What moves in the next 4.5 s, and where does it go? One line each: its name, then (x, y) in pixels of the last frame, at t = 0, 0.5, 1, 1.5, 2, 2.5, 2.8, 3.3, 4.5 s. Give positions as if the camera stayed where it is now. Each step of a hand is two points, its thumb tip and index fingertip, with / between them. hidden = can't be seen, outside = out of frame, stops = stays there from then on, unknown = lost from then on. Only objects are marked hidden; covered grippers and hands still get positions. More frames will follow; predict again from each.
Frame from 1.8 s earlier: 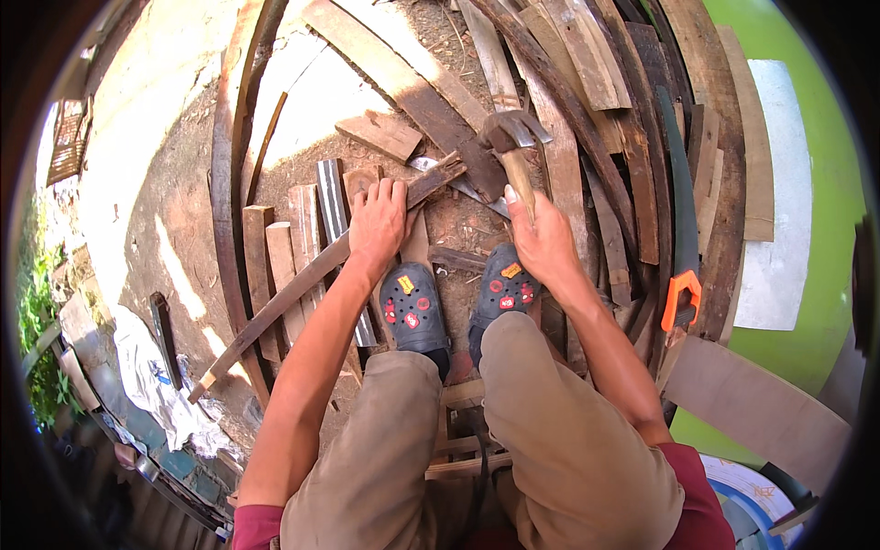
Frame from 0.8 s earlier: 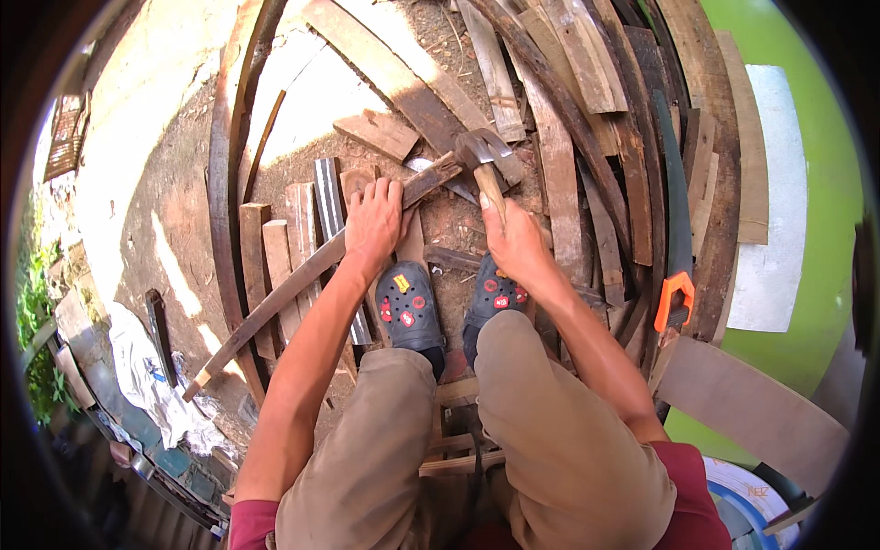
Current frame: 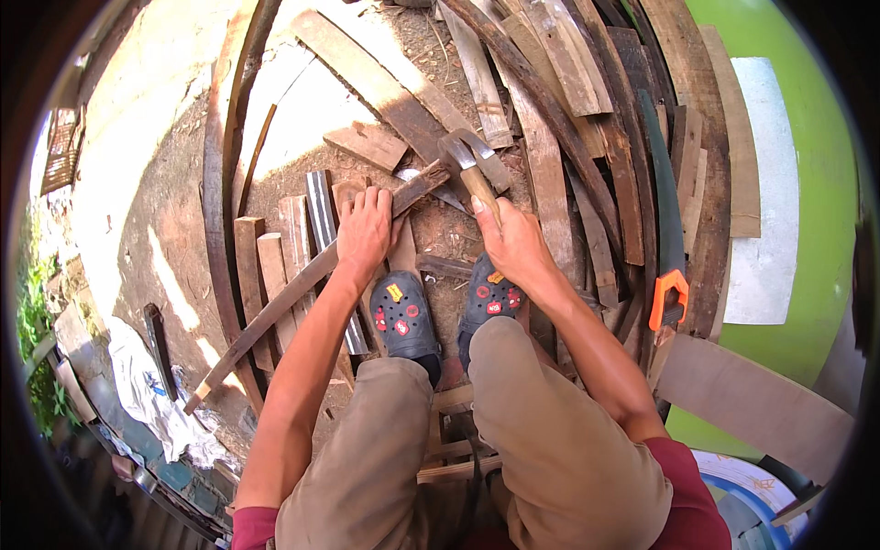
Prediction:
claw hammer with wooden handle: (473, 176) (503, 150) (499, 180) (493, 216) (507, 213) (498, 225) (469, 275) (450, 294) (444, 280)
long dark wooden plank: (325, 264) (322, 262) (313, 259) (303, 254) (311, 264) (328, 288) (313, 290) (314, 283) (304, 270)
left hand: (395, 218)/(384, 194) (397, 216)/(384, 195) (401, 207)/(375, 195) (364, 172)/(355, 187) (384, 242)/(360, 218) (392, 271)/(368, 246) (384, 279)/(363, 252) (376, 253)/(357, 244) (370, 224)/(349, 224)
right hand: (479, 202)/(493, 217) (496, 194)/(497, 210) (505, 208)/(505, 236) (499, 237)/(495, 271) (506, 242)/(498, 268) (498, 252)/(497, 273) (485, 292)/(493, 322) (468, 307)/(489, 338) (461, 297)/(476, 330)

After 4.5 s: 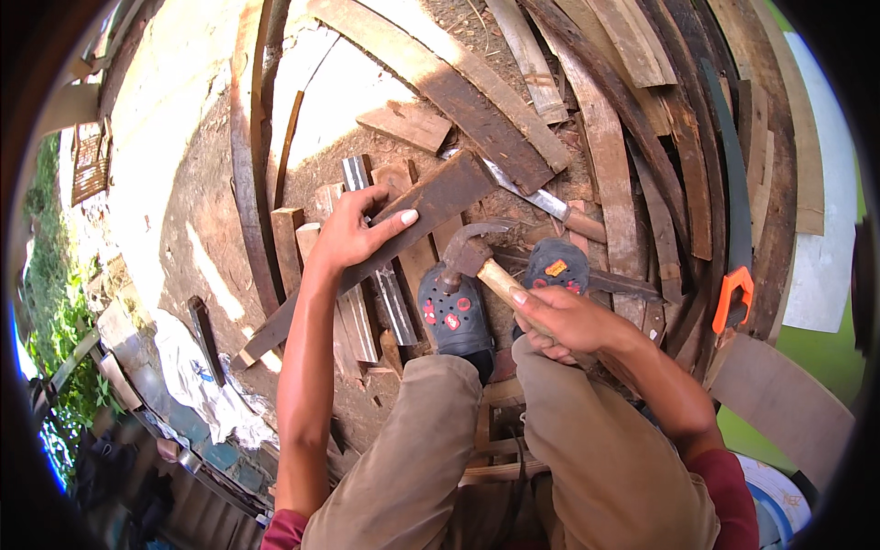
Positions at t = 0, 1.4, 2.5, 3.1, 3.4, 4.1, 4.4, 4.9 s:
claw hammer with wooden handle: (495, 276) (546, 238) (525, 230) (516, 231) (493, 284) (402, 273) (397, 271) (384, 269)
long dark wooden plank: (341, 269) (318, 265) (396, 272) (395, 241) (385, 226) stops
left hand: (413, 217)/(391, 216) (331, 272)/(310, 261) (406, 261)/(383, 250) (435, 257)/(394, 216) (499, 291)/(510, 245) (441, 264)/(431, 265) (431, 262)/(423, 264) (417, 258)/(411, 262)
right hand: (514, 296)/(530, 331) (558, 253)/(558, 286) (536, 251)/(542, 285) (525, 258)/(528, 288) (488, 282)/(494, 311) (537, 225)/(533, 220) (543, 231)/(536, 225) (526, 233)/(525, 228)

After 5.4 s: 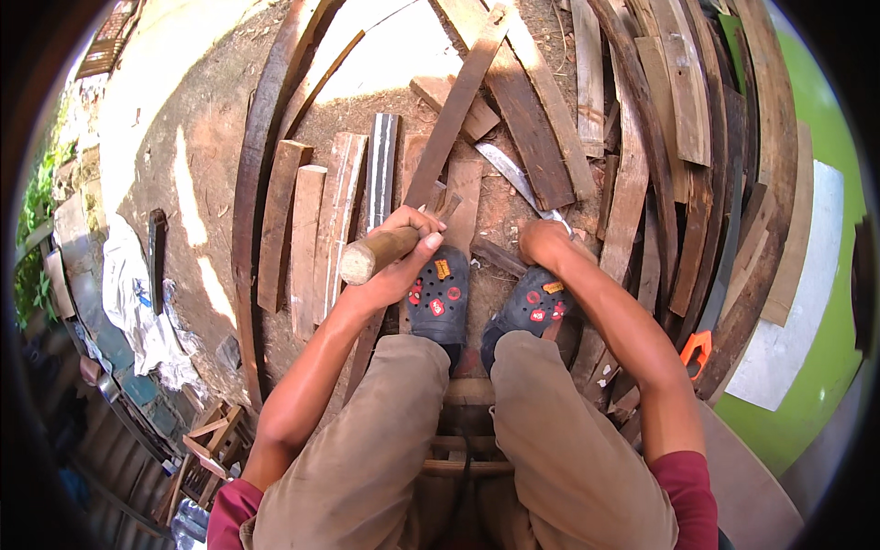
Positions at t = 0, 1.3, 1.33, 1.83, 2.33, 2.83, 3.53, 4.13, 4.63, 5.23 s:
claw hammer with wooden handle: (404, 238) (390, 248) (391, 248) (373, 220) (369, 189) (358, 184) (279, 243) outside (473, 364) (536, 422)
long dark wooden plank: (419, 188) (419, 188) (419, 188) (419, 188) (419, 188) (419, 188) (419, 188) (419, 188) (419, 188) (398, 235)
small wooden block: hidden hidden hidden (512, 158) (488, 33) (486, 41) (637, 53) (704, 220) (544, 464) (598, 423)
left hand: (440, 237)/(430, 239) (432, 241)/(420, 247) (433, 241)/(422, 246) (416, 210)/(407, 214) (415, 184)/(404, 189) (406, 175)/(396, 181) (344, 211)/(347, 266) outside (480, 386)/(444, 350) (397, 297)/(358, 279)
right hand: (532, 251)/(534, 243) (543, 264)/(525, 256) (545, 264)/(527, 256) (515, 191)/(529, 131) (483, 55)/(516, 21) (473, 68)/(515, 29) (594, 55)/(634, 53) (660, 300)/(707, 213) (484, 483)/(531, 436) (561, 423)/(609, 405)

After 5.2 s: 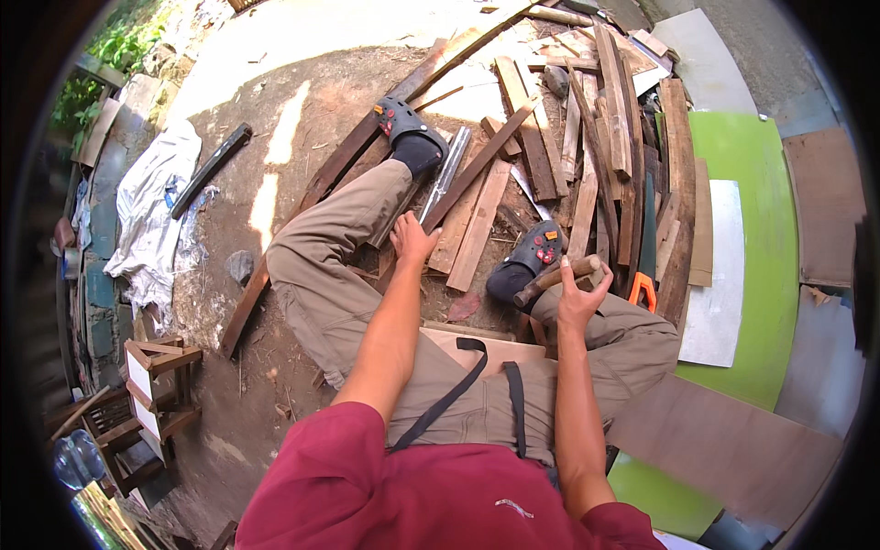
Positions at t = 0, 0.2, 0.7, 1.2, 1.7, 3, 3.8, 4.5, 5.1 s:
claw hammer with wooden handle: (547, 280) (548, 293) (534, 295) (530, 298) (523, 296) (479, 142) (433, 158) (438, 167) (494, 157)
long dark wooden plank: (447, 203) (446, 212) (465, 209) (458, 201) (454, 226) (471, 193) stops
small wooden block: (590, 271) (597, 286) (576, 287) (570, 291) (560, 294) (505, 103) (495, 157) (488, 149) (483, 118)
left hand: (442, 231)/(416, 214) (428, 256)/(407, 240) (440, 284)/(432, 273) (453, 268)/(433, 257) (437, 294)/(430, 283) (470, 171)/(460, 136) (453, 151)/(452, 153) (458, 161)/(457, 161) (500, 175)/(490, 162)
right hand: (567, 263)/(593, 263) (574, 277)/(600, 278) (551, 276)/(578, 273) (543, 284)/(572, 279) (531, 281)/(562, 276) (467, 110)/(496, 88) (480, 158)/(507, 143) (485, 161)/(509, 131) (504, 131)/(489, 141)

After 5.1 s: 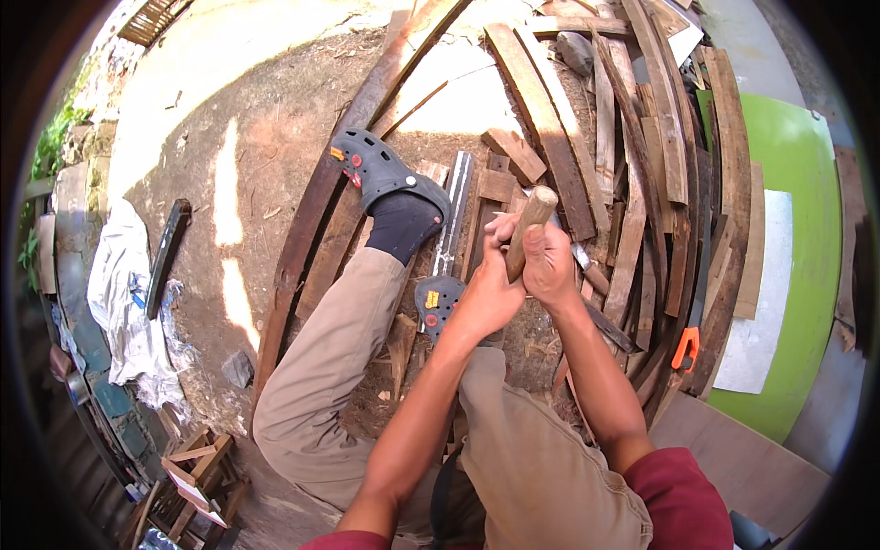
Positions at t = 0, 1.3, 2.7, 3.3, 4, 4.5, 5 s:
claw hammer with wooden handle: (520, 247) (534, 186) (511, 162) (517, 154) (536, 129) (538, 140) (540, 182)
small wooden block: (496, 187) (493, 195) (479, 204) (476, 196) hidden hidden (490, 210)
left hand: (529, 267)/(510, 236) (495, 189)/(480, 207) (492, 193)/(485, 208) (483, 182)/(478, 186) (502, 103)/(522, 130) (509, 113)/(526, 142) (518, 151)/(534, 182)
right hand: (541, 230)/(510, 220) (577, 107)/(539, 129) (536, 75)/(509, 108) (542, 61)/(535, 86) (542, 69)/(541, 86) (545, 73)/(547, 101) (560, 143)/(556, 173)

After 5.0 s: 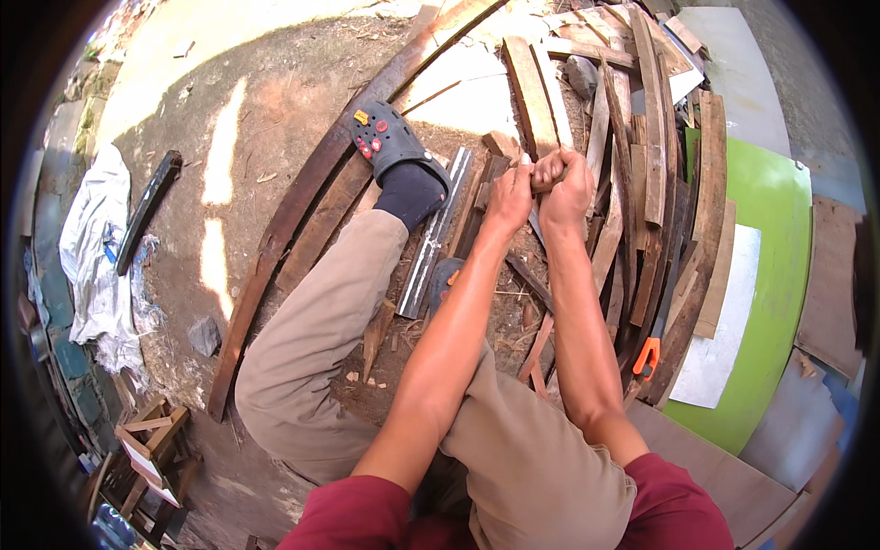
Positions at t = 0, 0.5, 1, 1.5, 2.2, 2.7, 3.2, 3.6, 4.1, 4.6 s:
claw hammer with wooden handle: (538, 186) (551, 301) outside outside (547, 431) (511, 423) (555, 404) (572, 400) (571, 391) (570, 399)
long dark wooden plank: (467, 241) (467, 241) (467, 241) (467, 241) (467, 241) (467, 241) (442, 287) (429, 288) (466, 220) (429, 183)
rusty nail: hidden hidden (640, 273) (401, 418) (257, 496) hidden hidden hidden hidden hidden
left hand: (521, 156)/(528, 186) (481, 235)/(497, 252) (609, 342)/(638, 285) (383, 422)/(389, 405) (259, 506)/(255, 486) (253, 453)/(232, 439) (448, 328)/(408, 309) (430, 331)/(417, 315) (470, 287)/(444, 266) (490, 242)/(467, 224)
right hand: (563, 155)/(556, 179) (601, 308)/(591, 329) outside outside (577, 386)/(569, 412) (541, 376)/(538, 405) (595, 367)/(583, 391) (605, 361)/(594, 382) (607, 357)/(591, 376) (607, 364)/(591, 384)

